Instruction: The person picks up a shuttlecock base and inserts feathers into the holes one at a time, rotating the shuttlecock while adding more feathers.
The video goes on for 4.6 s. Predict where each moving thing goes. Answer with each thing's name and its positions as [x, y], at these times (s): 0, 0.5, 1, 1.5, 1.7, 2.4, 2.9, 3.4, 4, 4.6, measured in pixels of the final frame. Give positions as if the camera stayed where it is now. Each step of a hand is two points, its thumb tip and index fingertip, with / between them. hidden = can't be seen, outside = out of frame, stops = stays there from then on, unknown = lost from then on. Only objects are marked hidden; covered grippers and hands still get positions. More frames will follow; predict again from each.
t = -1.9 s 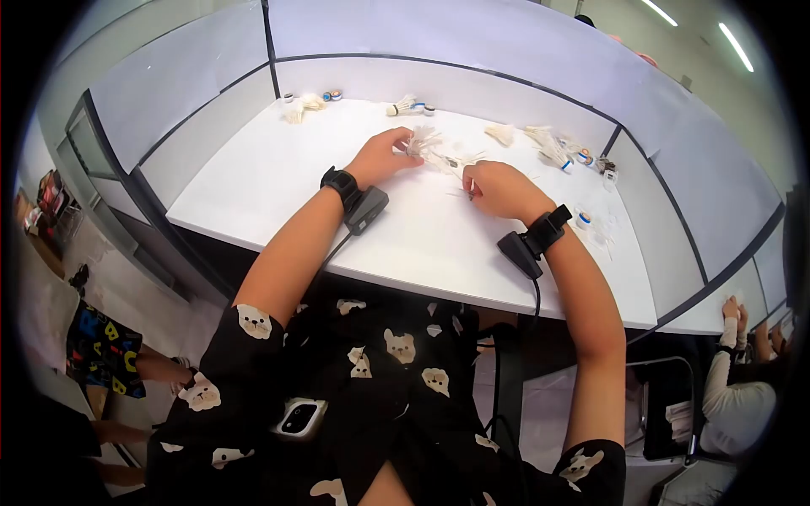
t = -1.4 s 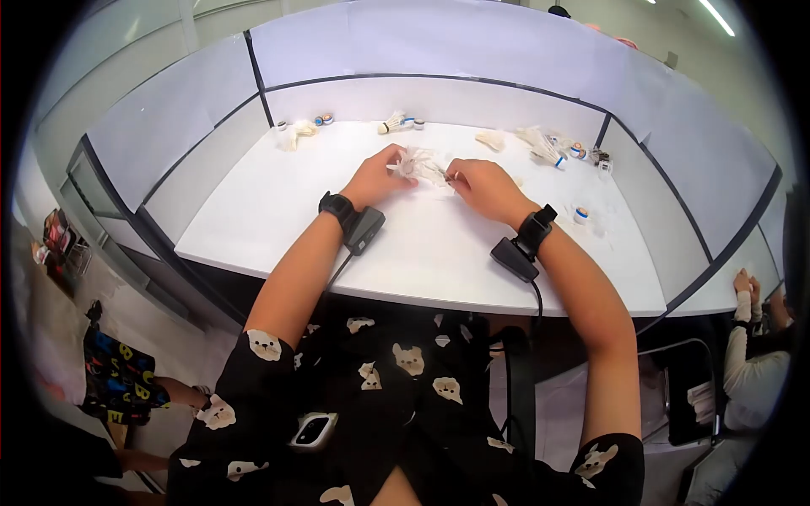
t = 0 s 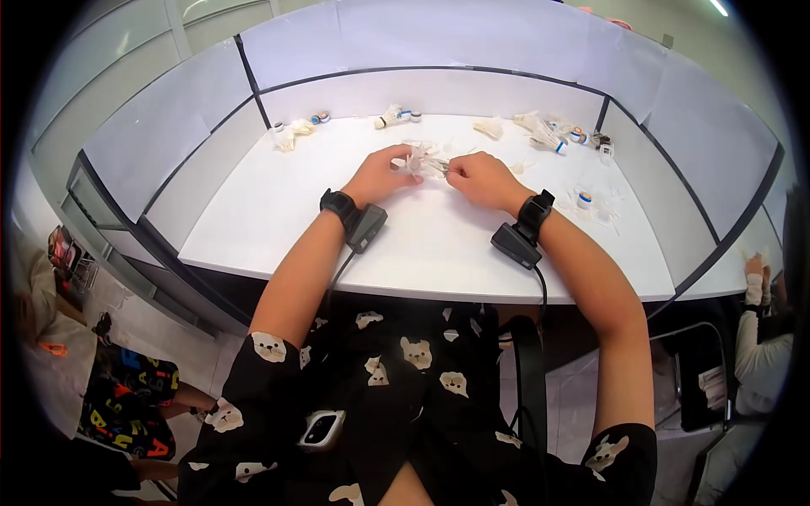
white feather shuttlecock: [420, 162] [424, 168] [427, 168] [427, 169] [426, 169] [428, 170] [428, 173] [412, 149] [407, 146] [413, 155]
white feather: hidden hidden hidden hidden hidden hidden hidden hidden [490, 186] [458, 166]
left hand: [420, 179]/[419, 158] [424, 187]/[427, 162] [426, 186]/[430, 162] [426, 187]/[428, 162] [425, 186]/[430, 163] [425, 185]/[429, 163] [425, 189]/[430, 167] [413, 168]/[405, 155] [412, 163]/[404, 149] [413, 173]/[408, 158]
right hand: [452, 178]/[458, 186] [449, 180]/[457, 189] [447, 175]/[451, 184] [448, 176]/[453, 188] [447, 175]/[452, 187] [448, 175]/[453, 188] [446, 181]/[452, 186] [468, 158]/[473, 159] [499, 181]/[492, 177] [467, 166]/[472, 165]

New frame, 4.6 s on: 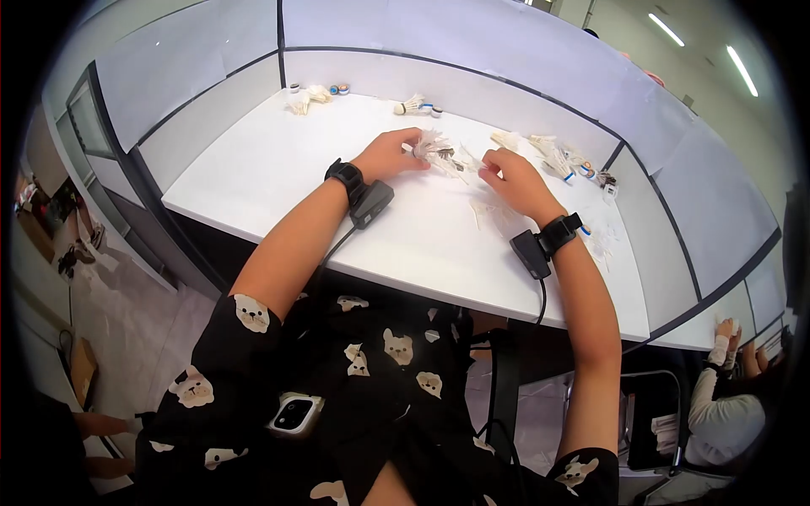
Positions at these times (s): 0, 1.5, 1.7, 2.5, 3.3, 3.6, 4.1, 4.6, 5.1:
white feather shuttlecock: [432, 148] [434, 155] [433, 155] [432, 159] [433, 160] [435, 159] stops
white feather: [476, 170] [457, 167] stops
left hand: [427, 165]/[426, 150] [430, 175]/[433, 150] [429, 178]/[434, 151] [428, 179]/[436, 153] [430, 180]/[438, 154] [431, 180]/[438, 154] stops
right hand: [485, 172]/[489, 172] [466, 177]/[468, 187] [465, 177]/[469, 187] [465, 180]/[468, 188] [463, 182]/[466, 189] [464, 181]/[465, 189] [463, 181]/[465, 188] [460, 181]/[464, 189] [460, 175]/[472, 187]

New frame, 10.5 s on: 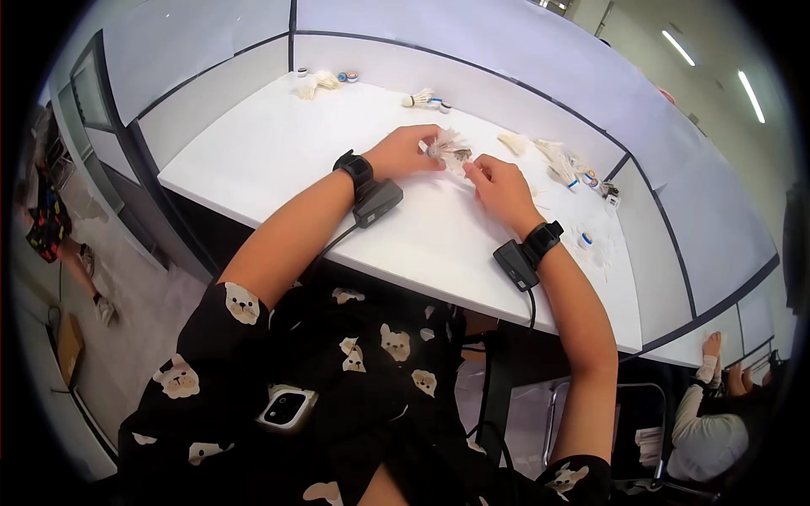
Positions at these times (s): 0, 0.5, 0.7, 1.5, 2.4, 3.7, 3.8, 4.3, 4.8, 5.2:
white feather shuttlecock: [449, 149] [434, 127] [435, 130] [438, 143] [440, 150] [441, 149] stops
white feather: hidden hidden [481, 187] [468, 155] [462, 155] [462, 164] stops
left hand: [440, 167]/[442, 150] [441, 143]/[437, 131] [442, 145]/[439, 134] [445, 169]/[443, 151] [442, 179]/[443, 152] [443, 175]/[447, 144] stops
right hand: [467, 168]/[474, 179] [488, 210]/[484, 195] [492, 205]/[480, 194] [478, 165]/[478, 162] [475, 162]/[480, 161] [474, 169]/[479, 167] [477, 168]/[480, 167] stops

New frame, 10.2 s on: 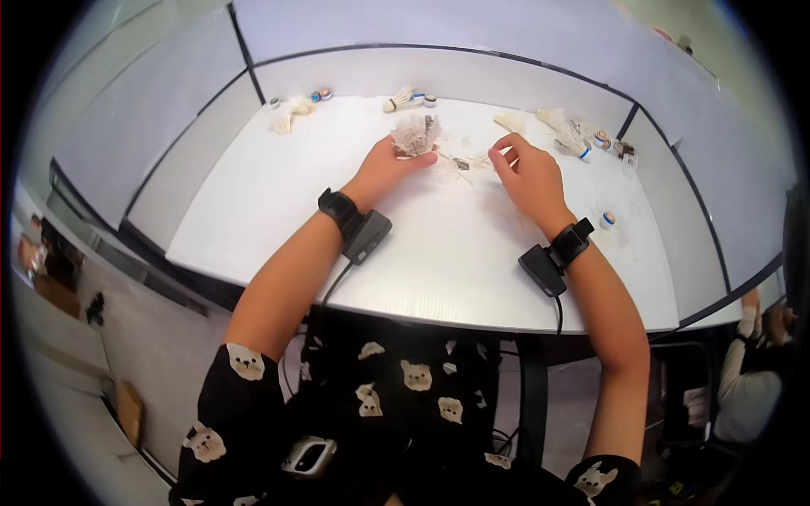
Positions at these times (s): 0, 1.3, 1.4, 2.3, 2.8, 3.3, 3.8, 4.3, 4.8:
white feather shuttlecock: [415, 135] [428, 135] [430, 134] [437, 146] [437, 144] [424, 134] stops
white feather: hidden [486, 165] [486, 165] [477, 182] [480, 172] [477, 159] [476, 161] [470, 142] [446, 138]
left hand: [431, 160]/[429, 145] [441, 148]/[436, 136] [442, 144]/[438, 136] [444, 155]/[441, 136] [441, 153]/[439, 139] [439, 145]/[434, 132] [441, 140]/[438, 127] [439, 144]/[434, 129] [428, 150]/[418, 141]
right hand: [492, 159]/[499, 154] [511, 181]/[508, 171] [516, 179]/[513, 165] [492, 187]/[497, 173] [495, 175]/[498, 163] [502, 170]/[494, 157] [499, 163]/[494, 156] [482, 146]/[479, 136] [457, 136]/[452, 132]

